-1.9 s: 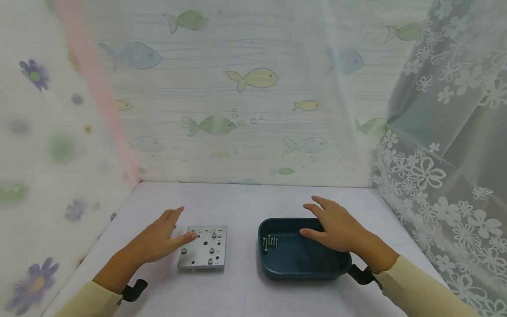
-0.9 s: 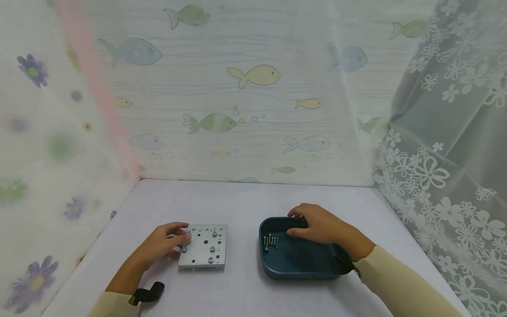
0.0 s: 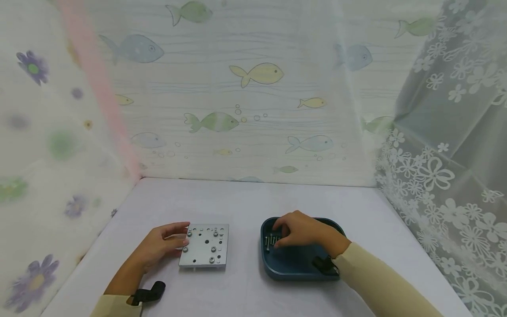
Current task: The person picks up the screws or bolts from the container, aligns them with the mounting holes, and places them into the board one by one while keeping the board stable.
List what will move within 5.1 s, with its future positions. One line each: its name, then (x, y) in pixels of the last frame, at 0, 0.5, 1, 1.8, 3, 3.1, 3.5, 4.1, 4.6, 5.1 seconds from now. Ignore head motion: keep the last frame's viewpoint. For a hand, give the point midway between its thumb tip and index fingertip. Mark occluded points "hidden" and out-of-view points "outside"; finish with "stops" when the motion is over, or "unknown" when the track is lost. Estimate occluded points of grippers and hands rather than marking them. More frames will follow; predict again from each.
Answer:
thick silver bolt: (267, 245) (267, 245) (267, 245) hidden (268, 230) (266, 229) (254, 222) (222, 224) (211, 233) (207, 238)
right hand: (272, 238) (268, 241) (266, 244) (267, 248) (266, 229) (265, 227) (251, 221) (222, 221) (209, 229) (204, 233)

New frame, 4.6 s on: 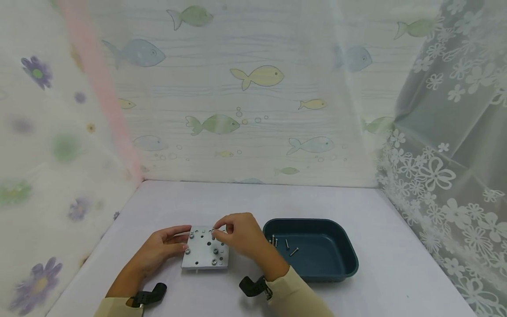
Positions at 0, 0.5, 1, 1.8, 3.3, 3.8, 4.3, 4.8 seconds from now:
right hand: (211, 231) (206, 235) (206, 239) (206, 242) (245, 229) (273, 232) (293, 242) (294, 248)

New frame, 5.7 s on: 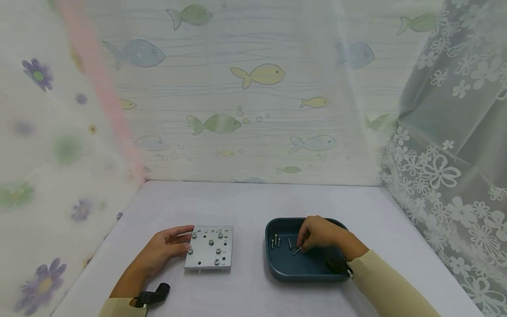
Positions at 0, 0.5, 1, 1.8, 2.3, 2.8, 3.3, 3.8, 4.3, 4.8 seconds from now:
thin silver screw: (297, 251) (298, 250) (294, 240) (273, 226) (253, 219) (226, 223) (205, 231) stops
right hand: (297, 249) (299, 247) (295, 238) (272, 222) (251, 215) (223, 220) (202, 225) stops

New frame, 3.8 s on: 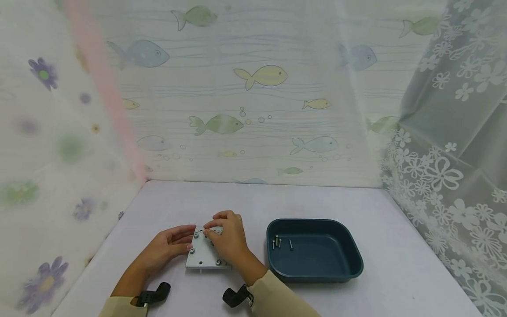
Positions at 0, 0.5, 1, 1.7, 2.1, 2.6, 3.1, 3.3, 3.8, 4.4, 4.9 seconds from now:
right hand: (202, 228) (203, 227) (202, 227) (203, 227) (203, 230) (203, 231) (204, 232) (203, 233) (203, 233) (207, 228) (226, 228)

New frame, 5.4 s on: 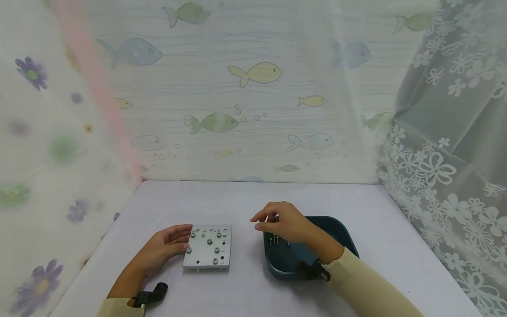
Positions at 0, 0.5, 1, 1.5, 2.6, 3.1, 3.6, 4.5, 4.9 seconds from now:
medium silver bolt: (274, 238) (274, 238) (274, 238) (275, 237) (277, 236) (278, 231) (274, 221) (262, 217) (254, 220)
right hand: (251, 224) (267, 231) (272, 234) (275, 234) (279, 235) (279, 231) (275, 221) (264, 216) (255, 219)

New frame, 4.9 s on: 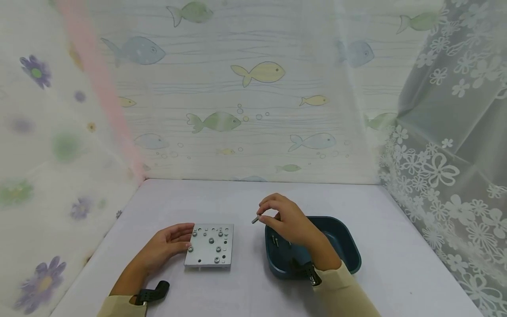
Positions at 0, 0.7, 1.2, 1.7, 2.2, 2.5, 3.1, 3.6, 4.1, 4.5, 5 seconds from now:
medium silver bolt: (256, 219) (241, 232) (232, 242) (226, 250) (224, 254) hidden hidden hidden (224, 255) stops
right hand: (257, 218) (241, 232) (231, 242) (225, 248) (222, 252) (220, 255) (219, 257) (219, 253) (242, 242) (260, 236) (270, 236)

